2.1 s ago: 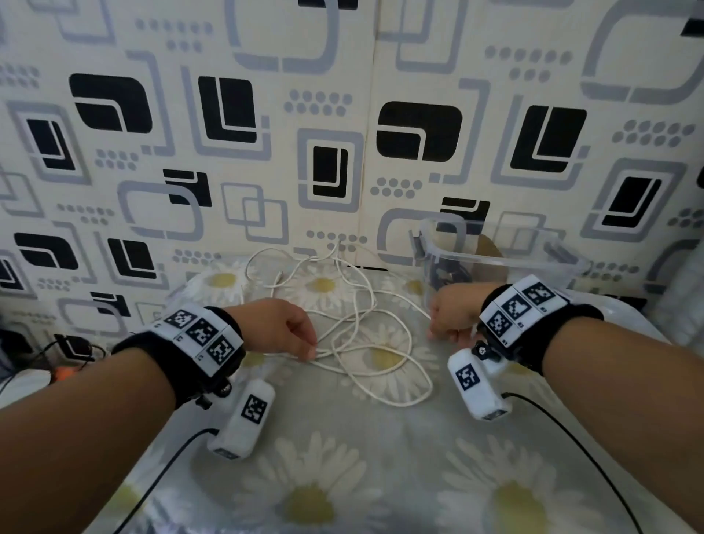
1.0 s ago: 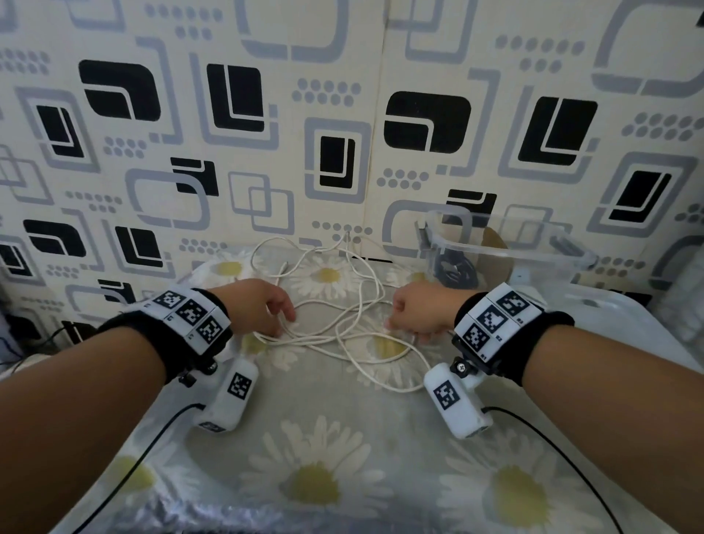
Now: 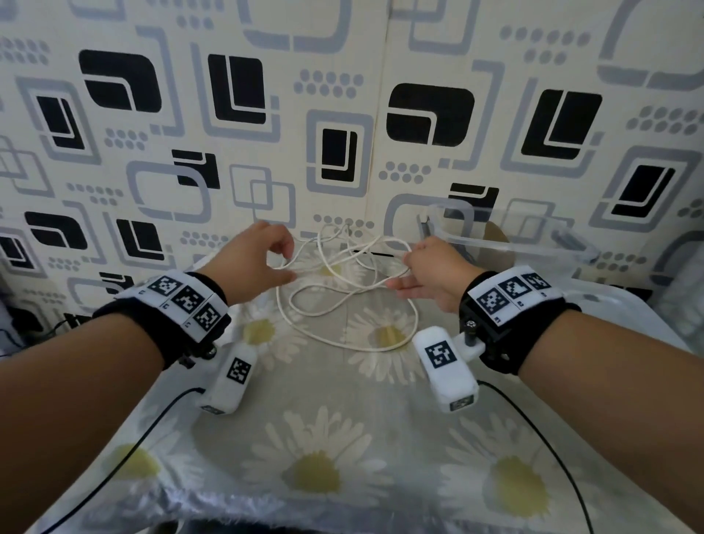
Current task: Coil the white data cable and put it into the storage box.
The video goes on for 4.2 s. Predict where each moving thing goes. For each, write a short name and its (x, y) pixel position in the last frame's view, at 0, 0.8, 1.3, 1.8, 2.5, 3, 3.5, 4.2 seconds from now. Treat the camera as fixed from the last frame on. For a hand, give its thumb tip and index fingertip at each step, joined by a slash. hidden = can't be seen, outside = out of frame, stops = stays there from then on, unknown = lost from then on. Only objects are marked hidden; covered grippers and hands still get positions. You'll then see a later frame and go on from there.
white data cable: (345, 282) (351, 260) (359, 292) (371, 296) (378, 310) (368, 314) (374, 333) (409, 320)
left hand: (296, 277)/(289, 260) (324, 261)/(323, 262) (324, 171)/(324, 176) (306, 201)/(321, 220) (299, 219)/(310, 228) (275, 222)/(289, 223) (312, 197)/(331, 190) (370, 229)/(391, 226)
right hand: (406, 258)/(398, 254) (413, 255)/(404, 249) (395, 200)/(397, 229) (459, 119)/(446, 128) (466, 193)/(456, 190) (402, 262)/(373, 256) (373, 277)/(349, 284) (395, 253)/(379, 248)

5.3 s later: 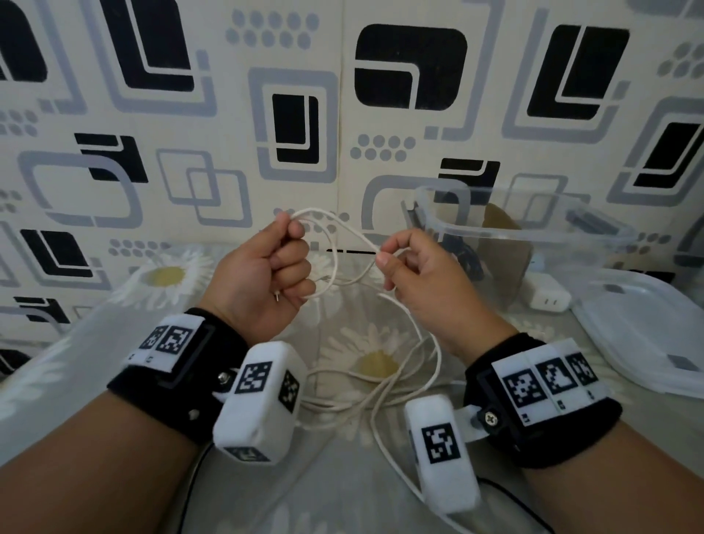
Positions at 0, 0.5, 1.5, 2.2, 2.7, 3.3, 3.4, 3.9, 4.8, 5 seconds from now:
white data cable: (374, 347) (368, 346) (377, 357) (368, 350) (358, 332) (350, 318) (351, 317) (358, 303) (464, 168) (464, 223)
left hand: (285, 210)/(294, 232) (256, 204)/(274, 204) (334, 251)/(350, 227) (363, 278)/(365, 296) (355, 269)/(345, 277) (334, 240)/(339, 256) (337, 246)/(338, 263) (327, 223)/(324, 243) (203, 56)/(206, 107) (161, 53)/(176, 84)
right hand: (377, 251)/(378, 256) (366, 295)/(362, 296) (344, 310)/(347, 304) (371, 289)/(385, 281) (369, 282)/(351, 276) (352, 296)/(333, 239) (352, 285)/(337, 251) (381, 248)/(376, 253) (514, 94)/(558, 127) (515, 171)/(539, 191)

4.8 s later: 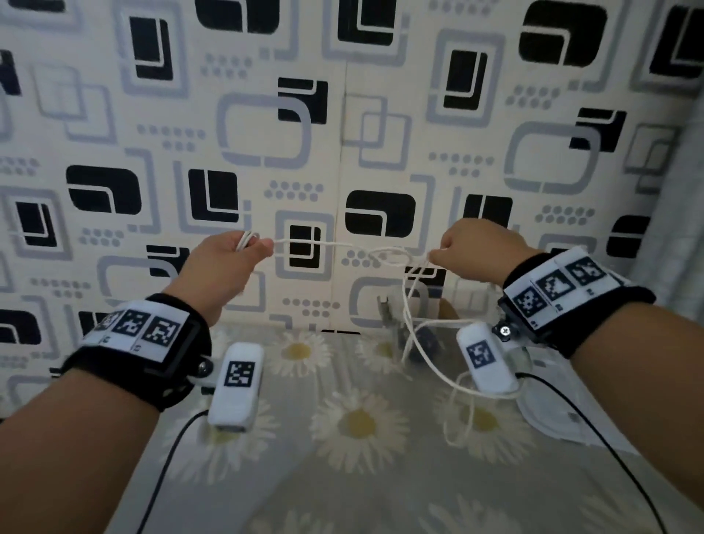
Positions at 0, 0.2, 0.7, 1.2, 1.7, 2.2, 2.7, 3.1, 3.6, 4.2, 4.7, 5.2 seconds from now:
white data cable: (405, 288) (406, 319) (358, 350) (373, 352) (382, 380) (379, 383) (363, 377) (342, 363) (320, 387) (354, 394) (370, 406) (367, 396)
left hand: (267, 234)/(261, 252) (247, 234)/(252, 247) (261, 228)/(262, 246) (267, 239)/(270, 263) (296, 303)/(273, 324) (299, 278)/(279, 312) (242, 240)/(238, 272) (220, 228)/(229, 254) (246, 240)/(255, 232) (295, 279)/(310, 266) (330, 306)/(351, 327) (327, 284)/(331, 314)
right hand: (431, 249)/(456, 267) (438, 287)/(451, 300) (370, 289)/(358, 293) (361, 312)/(360, 295) (453, 227)/(437, 234) (481, 251)/(474, 254) (420, 313)/(416, 323) (374, 372)/(373, 374) (369, 395)/(323, 387) (365, 326)/(338, 314) (382, 285)/(392, 287) (378, 309)/(390, 324)

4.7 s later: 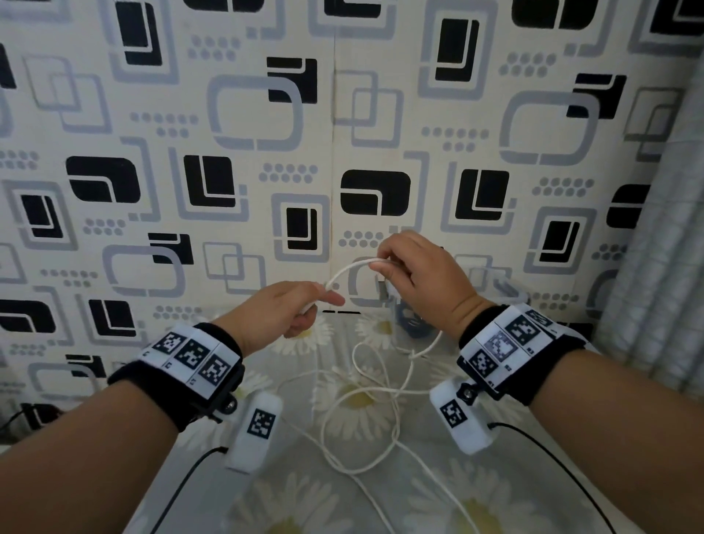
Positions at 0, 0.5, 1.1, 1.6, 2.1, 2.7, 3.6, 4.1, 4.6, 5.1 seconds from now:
white data cable: (363, 374) (361, 365) (356, 346) (360, 349) (352, 350) (346, 349) (346, 361) (351, 363) (346, 370) (321, 368)
left hand: (322, 281)/(344, 301) (317, 259)/(321, 287) (264, 209)/(269, 227) (268, 211)/(275, 230) (287, 207)/(291, 225) (268, 202)/(280, 221) (316, 258)/(319, 278) (336, 280)/(334, 315) (309, 270)/(305, 300) (295, 258)/(292, 284)
right hand: (373, 259)/(383, 261) (371, 283)/(384, 298) (373, 311)/(383, 302) (391, 286)/(382, 272) (375, 236)/(368, 247) (337, 307)/(320, 302) (333, 301)/(319, 289) (341, 287)/(354, 281) (372, 278)/(356, 281) (325, 351)/(310, 330)

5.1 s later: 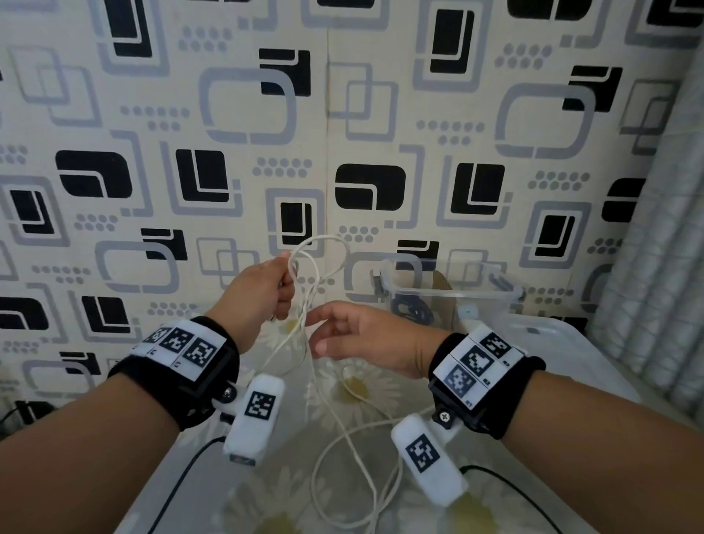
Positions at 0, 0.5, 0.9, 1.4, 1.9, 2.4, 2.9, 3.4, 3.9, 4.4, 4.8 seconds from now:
white data cable: (315, 363) (319, 361) (382, 341) (379, 352) (373, 361) (352, 352) (374, 370) (381, 383) (373, 390) (364, 379) (356, 358)
left hand: (288, 253)/(284, 279) (280, 261)/(283, 283) (235, 267)/(239, 288) (224, 266)/(229, 286) (265, 253)/(266, 278) (296, 237)/(297, 270) (230, 261)/(231, 276) (185, 284)/(185, 296) (234, 262)/(240, 279) (251, 259)/(254, 281) (295, 262)/(279, 288)
right hand: (318, 346)/(303, 325) (314, 354)/(297, 326) (386, 247)/(369, 234) (470, 202)/(458, 210) (393, 302)/(395, 307) (331, 323)/(325, 309) (371, 291)/(363, 310) (444, 305)/(446, 322) (366, 290)/(365, 290) (352, 265)/(347, 273) (379, 268)/(386, 279)

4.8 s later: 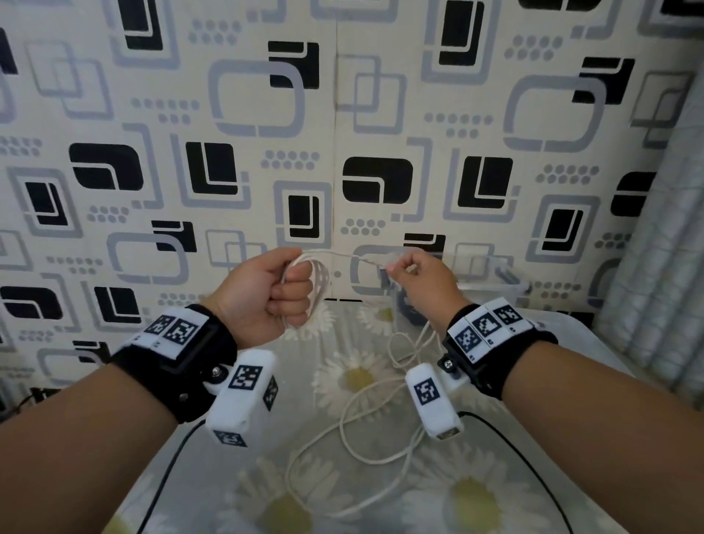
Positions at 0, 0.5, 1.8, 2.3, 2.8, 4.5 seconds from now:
white data cable: (363, 347) (330, 327) (358, 332) (359, 336) (359, 337) (343, 322)
left hand: (304, 251)/(289, 276) (277, 223)/(273, 253) (319, 266)/(333, 288) (332, 272)/(346, 305) (339, 286)/(338, 308) (236, 290)/(241, 289)
right hand: (386, 259)/(393, 271) (337, 307)/(336, 328) (340, 297)/(340, 292) (342, 296)/(346, 293) (345, 291)/(347, 277) (384, 266)/(389, 284)

